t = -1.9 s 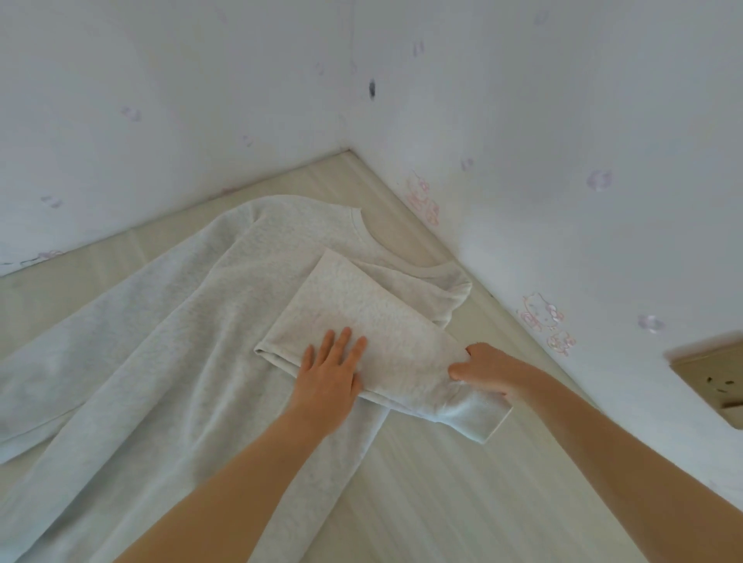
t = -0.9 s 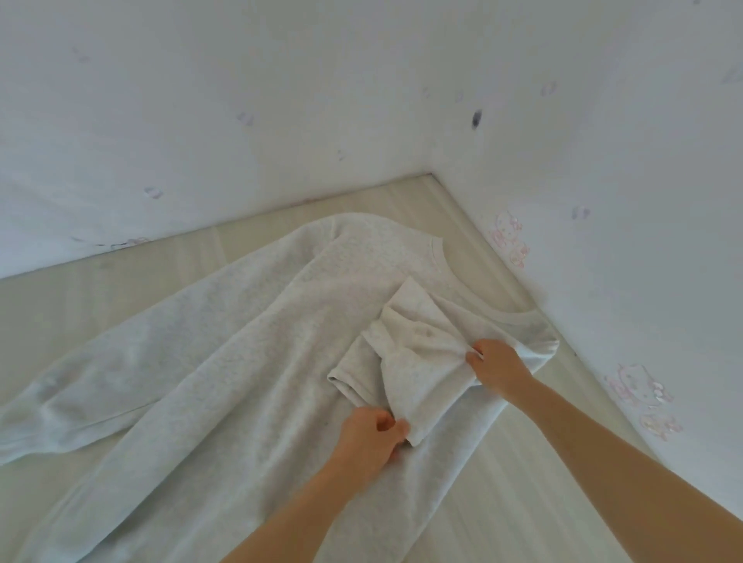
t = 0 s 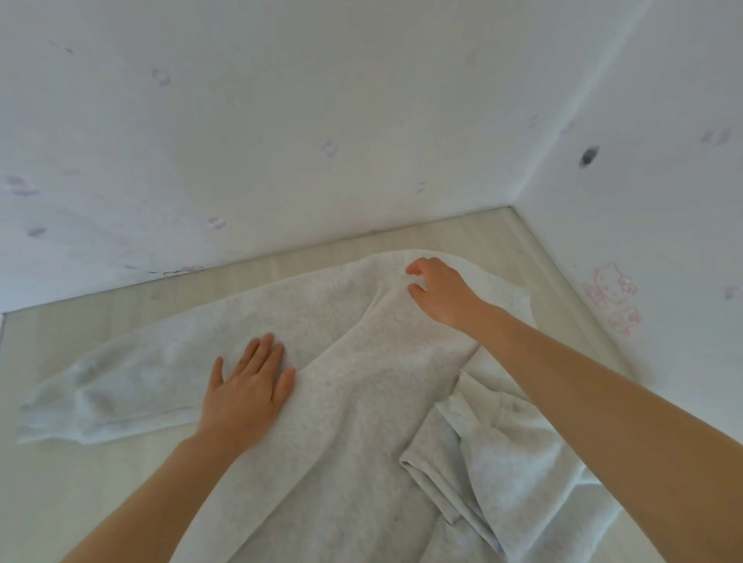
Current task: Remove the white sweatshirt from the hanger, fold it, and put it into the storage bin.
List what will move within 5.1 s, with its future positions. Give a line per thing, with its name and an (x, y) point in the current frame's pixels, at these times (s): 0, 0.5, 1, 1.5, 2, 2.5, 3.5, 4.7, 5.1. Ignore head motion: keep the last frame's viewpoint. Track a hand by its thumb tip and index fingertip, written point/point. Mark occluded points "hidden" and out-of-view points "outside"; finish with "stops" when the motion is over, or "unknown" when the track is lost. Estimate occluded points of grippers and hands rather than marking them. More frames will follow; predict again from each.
white sweatshirt: (371, 430) (363, 413) (371, 415) (417, 475) (415, 530) (391, 549) outside (451, 534) (468, 530)
left hand: (288, 368)/(275, 336) (259, 333)/(251, 342) (289, 326)/(295, 340) (353, 374)/(353, 374) (329, 486)/(316, 452) outside outside outside (420, 400)/(410, 401)
right hand: (410, 281)/(409, 268) (371, 257)/(378, 237) (390, 236)/(390, 246) (509, 307)/(524, 324) (491, 386)/(466, 361) (417, 468)/(404, 445) (498, 446)/(478, 452) (601, 464)/(598, 452) (498, 455)/(494, 407)

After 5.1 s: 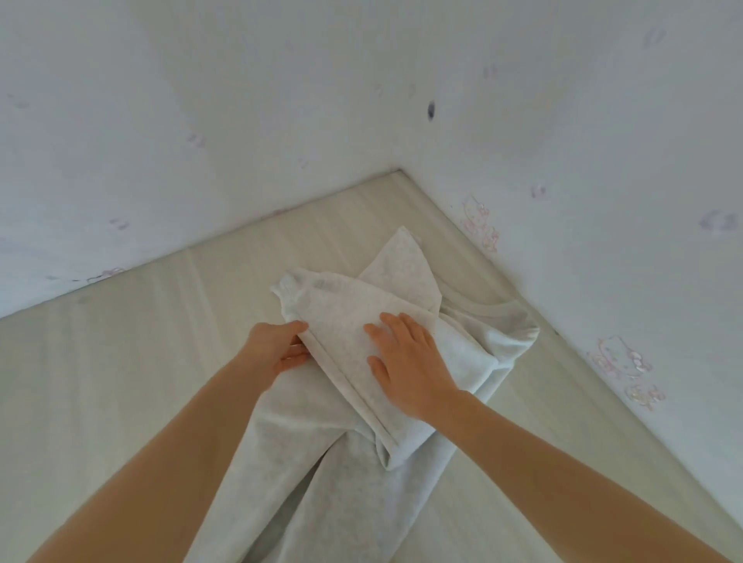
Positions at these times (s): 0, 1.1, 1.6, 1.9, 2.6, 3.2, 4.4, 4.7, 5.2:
white sweatshirt: (354, 418) (349, 422) (340, 442) (310, 478) (261, 545) outside (320, 437) (303, 447) (273, 489)
left hand: (310, 330)/(306, 335) (380, 407)/(401, 373) (369, 402)/(391, 365) (254, 522)/(279, 452) outside outside (211, 435)/(211, 431) (199, 426)/(203, 421) (142, 499)/(180, 453)
right hand: (370, 355)/(369, 322) (395, 397)/(425, 370) (412, 412)/(432, 373) outside/(378, 511) outside outside (378, 562)/outside outside outside

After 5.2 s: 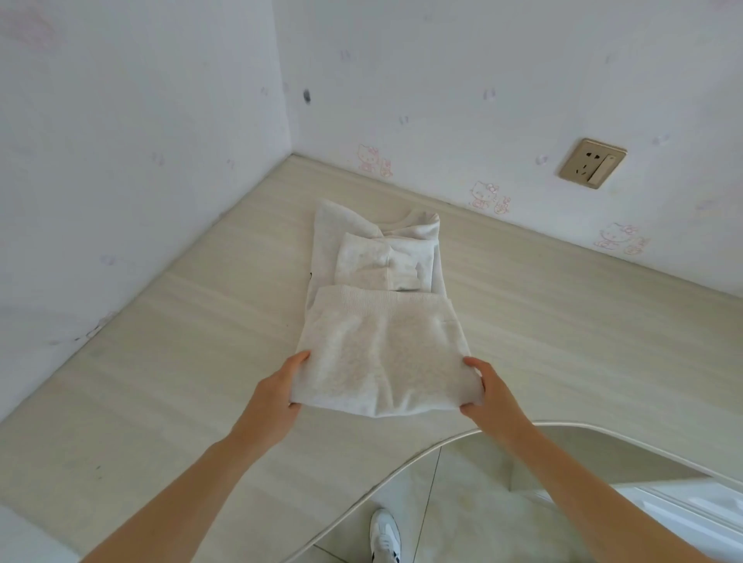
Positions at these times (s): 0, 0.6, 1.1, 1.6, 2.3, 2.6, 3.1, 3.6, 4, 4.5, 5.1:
white sweatshirt: (381, 325) (391, 321) (386, 264) (376, 289) (377, 289) (374, 297) (375, 297) (417, 330) (549, 413) outside outside
left hand: (301, 396)/(308, 352) (282, 311)/(283, 314) (303, 203)/(294, 218) (308, 230)/(299, 235) (326, 264)/(292, 270) (330, 274)/(302, 290) (315, 271)/(314, 274) (333, 276)/(342, 284) (464, 320)/(466, 338) outside outside
right hand: (463, 409)/(461, 362) (512, 320)/(519, 315) (470, 200)/(471, 204) (433, 228)/(435, 233) (432, 268)/(462, 272) (429, 277)/(452, 291) (443, 273)/(438, 298) (540, 330)/(517, 347) (726, 477)/(674, 482) outside outside

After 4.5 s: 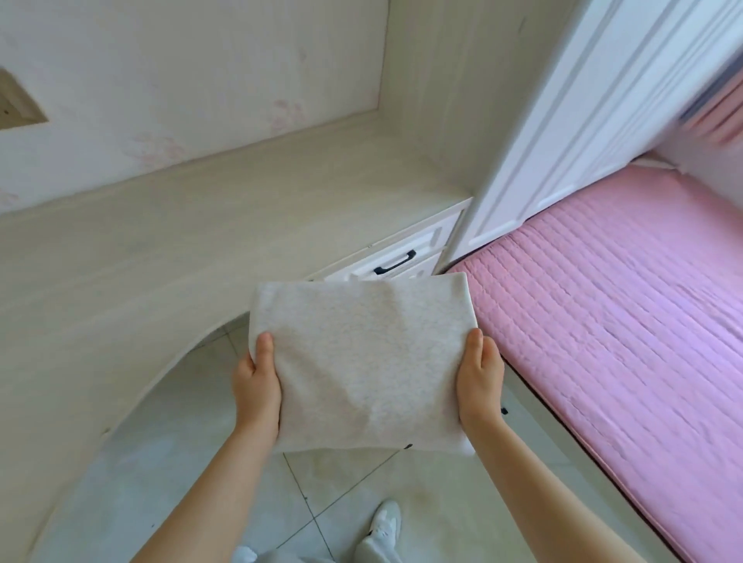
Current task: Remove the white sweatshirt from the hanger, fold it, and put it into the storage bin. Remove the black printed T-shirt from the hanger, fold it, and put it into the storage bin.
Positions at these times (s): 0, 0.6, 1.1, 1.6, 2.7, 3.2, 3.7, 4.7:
white sweatshirt: (366, 363) (483, 356) (478, 351) (459, 368) (433, 380) (458, 353) (458, 353) hidden
left hand: (264, 331)/(280, 346) (413, 322)/(414, 335) (422, 332)/(422, 343) (416, 361)/(416, 368) (407, 379)/(403, 384) (453, 352)/(451, 347) (546, 354)/(556, 352) unknown
right hand: (478, 329)/(467, 354) (572, 358)/(555, 368) (544, 353)/(533, 356) (505, 360)/(497, 370) (469, 377)/(465, 383) (494, 356)/(491, 355) (586, 393)/(587, 386) unknown

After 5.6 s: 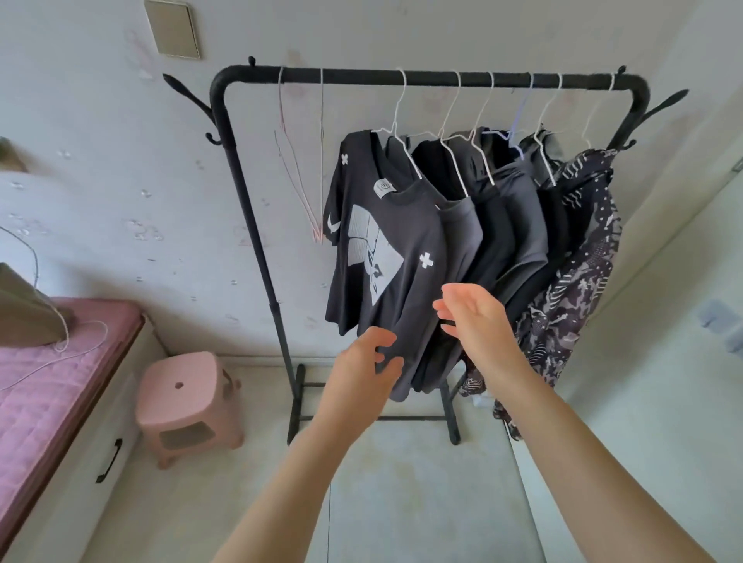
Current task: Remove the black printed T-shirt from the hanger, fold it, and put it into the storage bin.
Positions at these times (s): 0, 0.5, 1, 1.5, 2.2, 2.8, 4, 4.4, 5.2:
black printed T-shirt: (383, 255) (383, 255) (389, 265) (391, 269) (448, 349) (448, 385) (287, 342) (263, 321) (219, 343)
white wire hanger: (397, 137) (397, 137) (390, 143) (390, 132) (465, 199) (563, 281) (395, 175) (373, 159) (364, 154)
left hand: (396, 354)/(396, 336) (428, 222)/(411, 204) (436, 197)/(411, 171) (421, 188)/(419, 172) (422, 207)/(400, 197) (399, 236)/(398, 253) (277, 214)/(286, 234) (219, 183)/(235, 204) (137, 164)/(146, 198)
right hand: (446, 290)/(437, 290) (435, 147)/(429, 161) (402, 130)/(396, 138) (393, 114)/(390, 116) (456, 189)/(464, 205) (578, 271)/(607, 289) (396, 148)/(397, 148) (370, 137)/(364, 132) (285, 206)/(278, 182)

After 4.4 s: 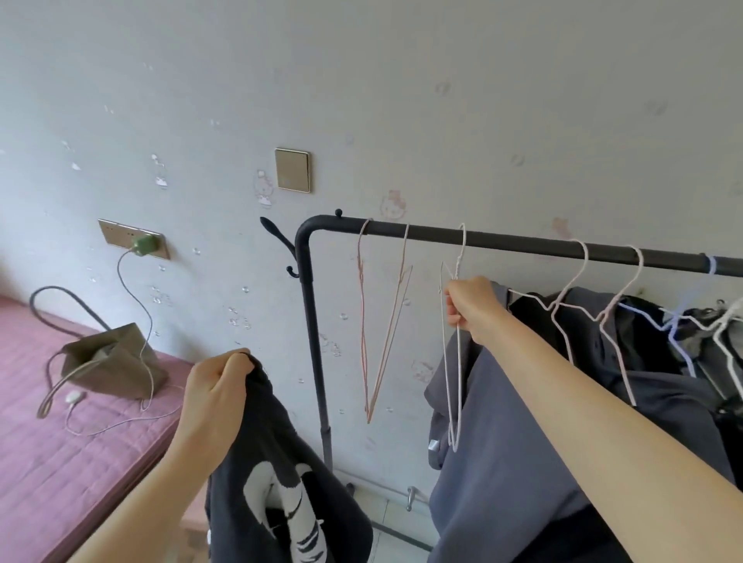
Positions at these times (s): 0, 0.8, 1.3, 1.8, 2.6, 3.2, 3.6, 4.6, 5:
black printed T-shirt: (284, 488) outside outside outside hidden hidden hidden hidden hidden
white wire hanger: (453, 325) (429, 347) (429, 347) hidden hidden hidden hidden hidden hidden
left hand: (247, 360)/(258, 385) (127, 371)/(137, 398) outside outside unknown
right hand: (453, 298)/(446, 292) (316, 396)/(321, 357) outside/(147, 517) (49, 521)/(58, 521) unknown

